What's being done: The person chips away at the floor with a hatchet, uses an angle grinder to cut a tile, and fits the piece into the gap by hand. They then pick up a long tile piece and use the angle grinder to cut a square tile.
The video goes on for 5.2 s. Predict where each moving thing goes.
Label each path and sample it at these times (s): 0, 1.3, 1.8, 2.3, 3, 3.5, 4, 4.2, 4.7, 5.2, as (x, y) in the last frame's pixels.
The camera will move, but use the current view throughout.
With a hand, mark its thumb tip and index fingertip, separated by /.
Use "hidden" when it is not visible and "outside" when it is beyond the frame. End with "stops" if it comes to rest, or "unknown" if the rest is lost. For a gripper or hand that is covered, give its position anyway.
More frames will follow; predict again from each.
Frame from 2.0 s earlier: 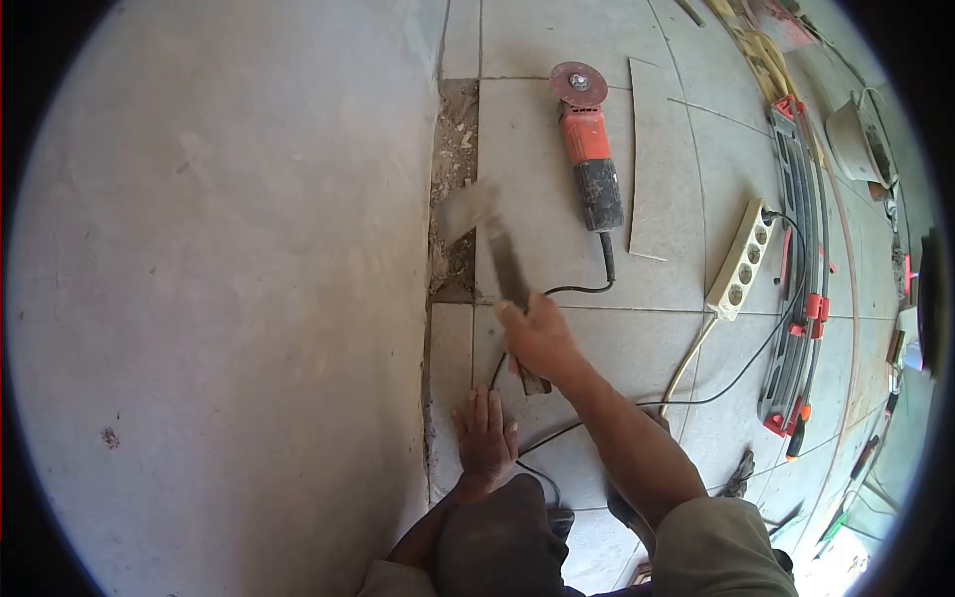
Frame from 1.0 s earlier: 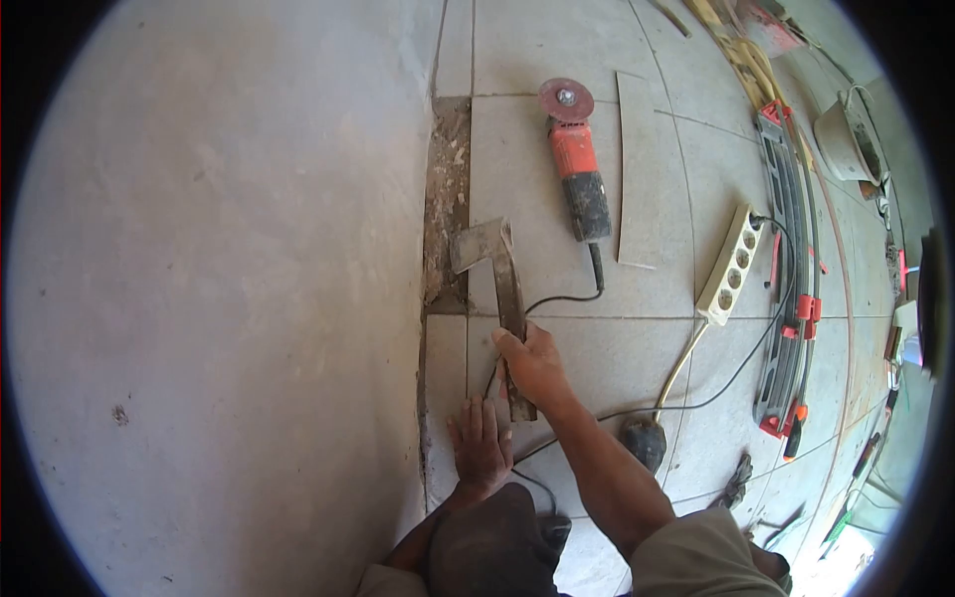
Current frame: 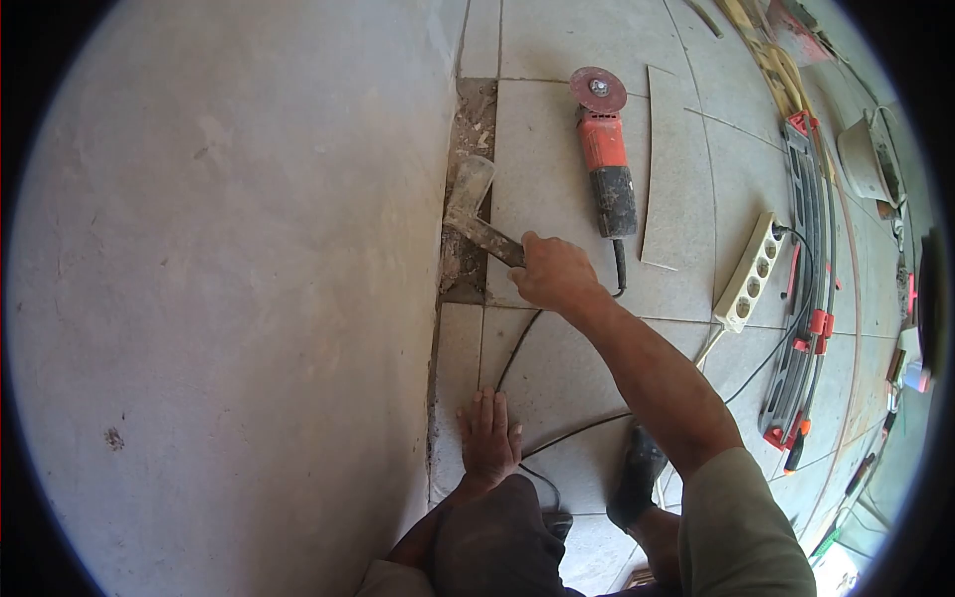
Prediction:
hatchet with dark handle: (486, 237) (503, 218) (517, 177) (504, 234) (477, 276) (475, 267) (500, 233) (499, 252) (493, 279) (497, 273)
right hand: (519, 276)/(537, 259) (530, 261)/(555, 245) (527, 239)/(549, 230) (506, 274)/(519, 268) (488, 298)/(505, 291) (470, 312)/(490, 303) (487, 291)/(508, 288) (501, 298)/(519, 289) (495, 330)/(507, 326) (503, 321)/(517, 321)

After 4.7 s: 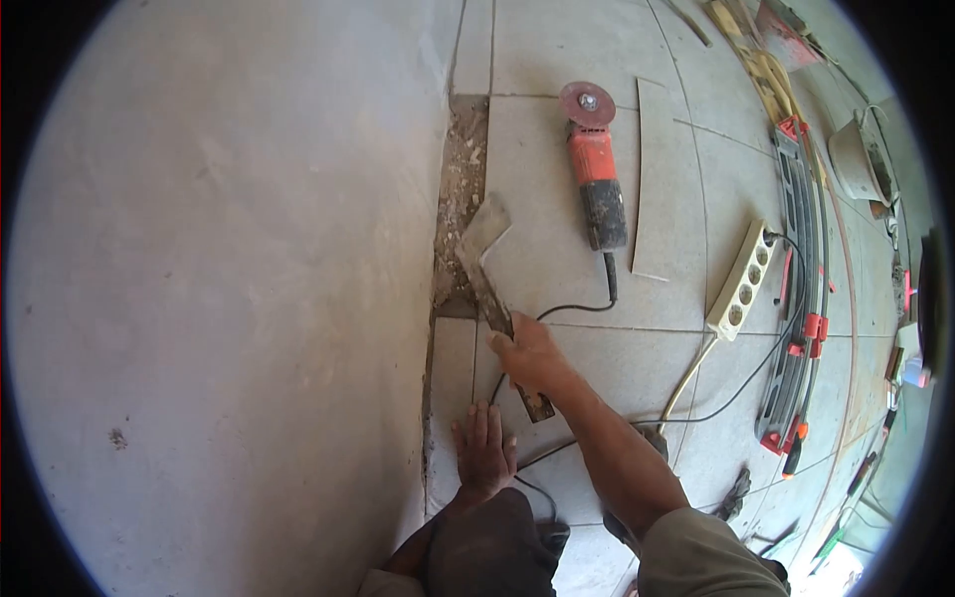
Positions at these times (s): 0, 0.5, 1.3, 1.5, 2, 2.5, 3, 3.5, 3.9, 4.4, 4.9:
hatchet with dark handle: (485, 293) (490, 287) (537, 371) (538, 332) (505, 295) (493, 260) (503, 275) (505, 323) (506, 310) (513, 318) (526, 178)
left hand: (511, 446)/(490, 414) (512, 444)/(491, 411) (511, 440)/(490, 407) (511, 438)/(493, 405) (493, 440)/(479, 405) (541, 403)/(494, 394) unknown
right hand: (488, 343)/(500, 339) (495, 335)/(510, 334) (601, 368)/(601, 342) (591, 341)/(586, 303) (548, 254)/(532, 243) (533, 227)/(523, 217) (543, 236)/(532, 226) (539, 274)/(527, 266) (543, 264)/(531, 253) (541, 261)/(528, 253) (556, 208)/(568, 208)

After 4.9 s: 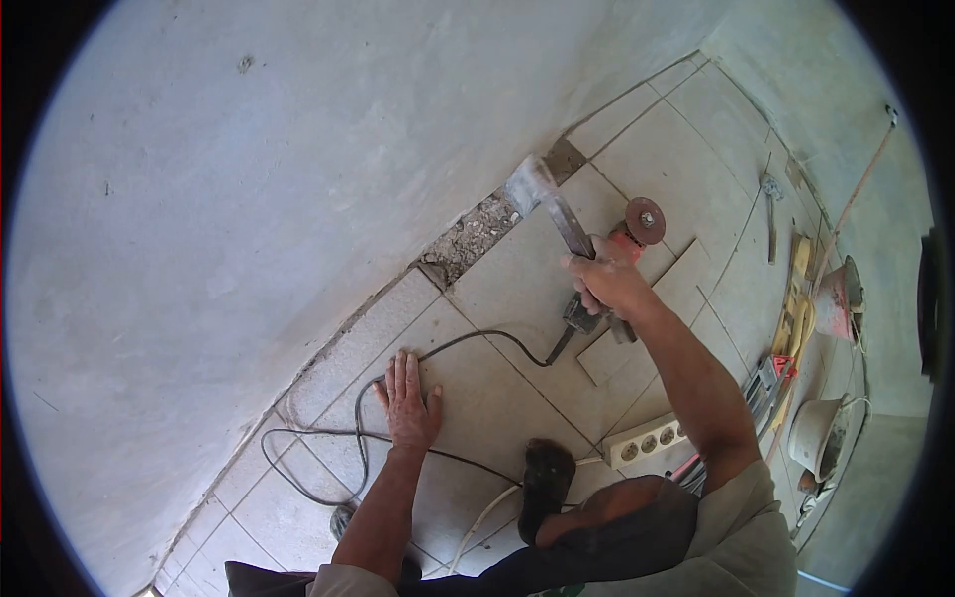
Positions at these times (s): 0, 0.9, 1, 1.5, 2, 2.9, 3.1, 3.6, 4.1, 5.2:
hatchet with dark handle: (566, 224) (567, 226) (597, 209) (607, 203) (569, 209) (584, 187) (520, 222) (522, 227) (517, 231) (526, 228)
right hand: (568, 258)/(575, 267) (548, 241)/(545, 258) (582, 222)/(572, 238) (594, 219)/(581, 237) (555, 238)/(557, 237) (567, 213)/(568, 219) (531, 236)/(539, 237) (531, 237)/(537, 241) (505, 254)/(515, 256) (516, 255)/(521, 265)

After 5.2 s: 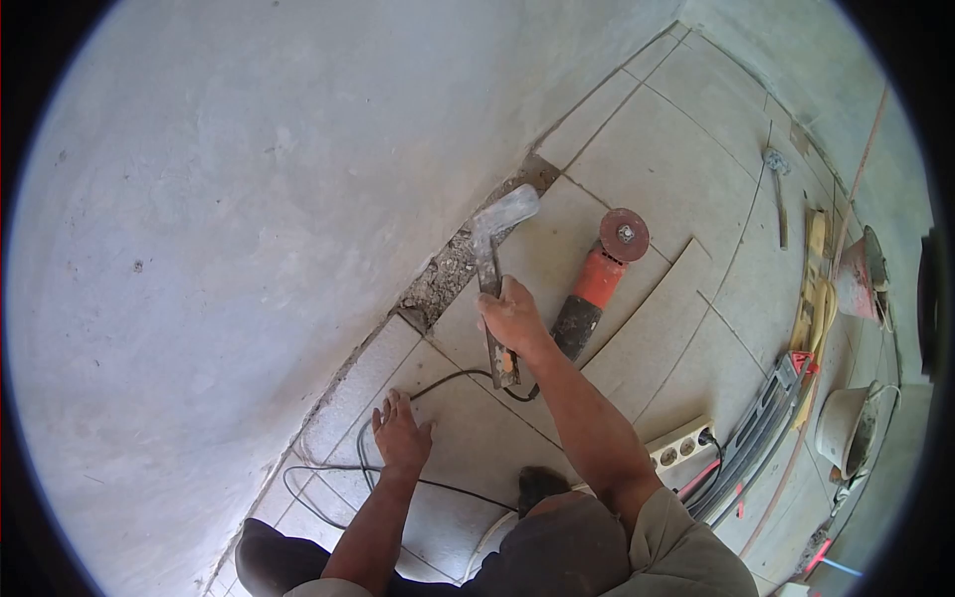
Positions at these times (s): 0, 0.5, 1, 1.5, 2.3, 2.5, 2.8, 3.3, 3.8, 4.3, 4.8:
hatchet with dark handle: (488, 267) (478, 278) (480, 260) (476, 266) (504, 244) (555, 222) (493, 267) (466, 289) (468, 283) (500, 248) (524, 231)
right hand: (478, 299)/(488, 305) (469, 308)/(480, 305) (473, 288)/(485, 291) (484, 274)/(501, 277) (490, 272)/(503, 277) (516, 243)/(533, 249) (485, 293)/(495, 294) (464, 315)/(476, 318) (463, 305)/(481, 305) (483, 272)/(501, 273) (503, 254)/(512, 259)

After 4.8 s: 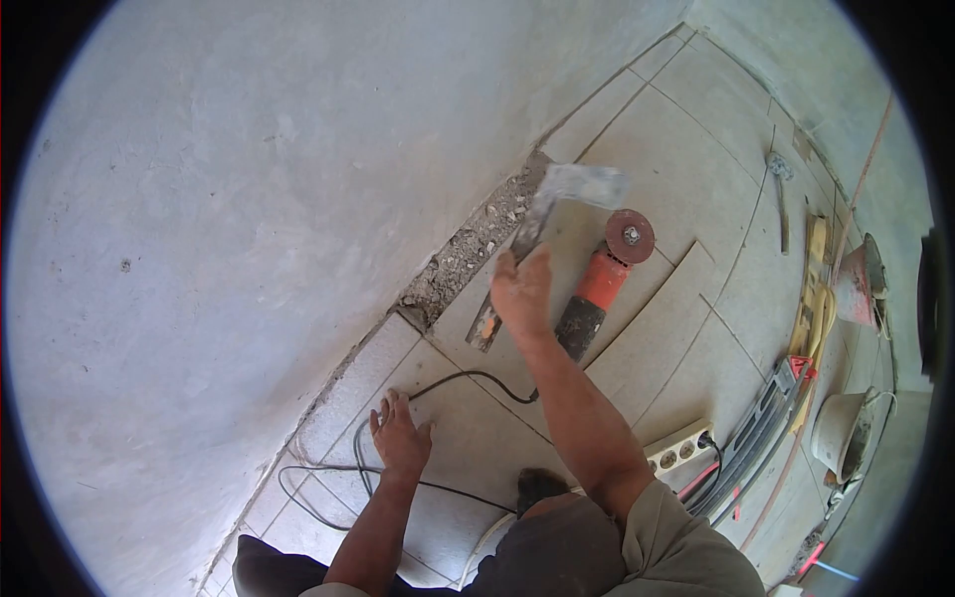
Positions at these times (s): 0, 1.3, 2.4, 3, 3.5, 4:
hatchet with dark handle: (530, 230) (492, 260) (490, 260) (673, 235) (463, 306) (449, 278)
left hand: (428, 428)/(403, 398) (427, 427)/(401, 395) (428, 427)/(404, 397) (408, 453)/(393, 414) (388, 504)/(386, 480) (320, 459)/(333, 440)
right hand: (508, 253)/(516, 259) (480, 289)/(496, 286) (478, 300)/(494, 297) (612, 299)/(611, 277) (425, 349)/(431, 357) (401, 296)/(398, 304)

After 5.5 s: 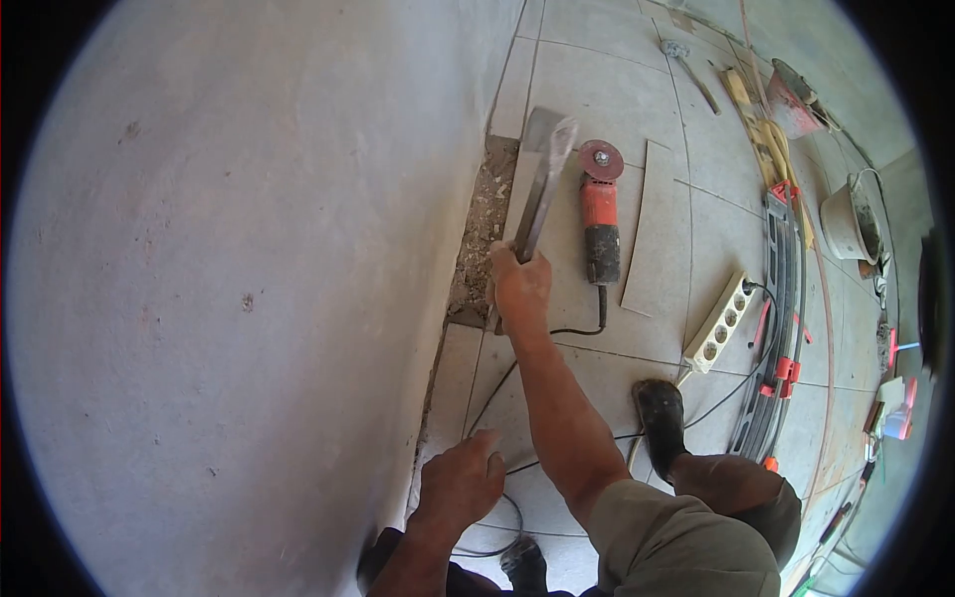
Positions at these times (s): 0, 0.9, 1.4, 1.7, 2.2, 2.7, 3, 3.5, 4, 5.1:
hatchet with dark handle: (537, 201) (484, 262) (482, 261) (513, 235) (485, 267) (487, 258) (486, 268) (498, 265) (494, 281) (531, 249)
left hand: (498, 458)/(491, 436) (502, 456)/(492, 438) (505, 457)/(495, 435) (503, 459)/(491, 440) (502, 456)/(491, 436) (515, 463)/(505, 441) (513, 462)/(500, 448) (525, 466)/(510, 446) (530, 465)/(513, 449) (510, 451)/(498, 428)
right hand: (497, 245)/(498, 258) (463, 302)/(467, 311) (465, 292)/(468, 305) (483, 279)/(489, 295) (467, 305)/(472, 316) (462, 295)/(468, 307) (469, 306)/(474, 317) (476, 301)/(481, 316) (468, 318)/(472, 336) (477, 288)/(478, 305)

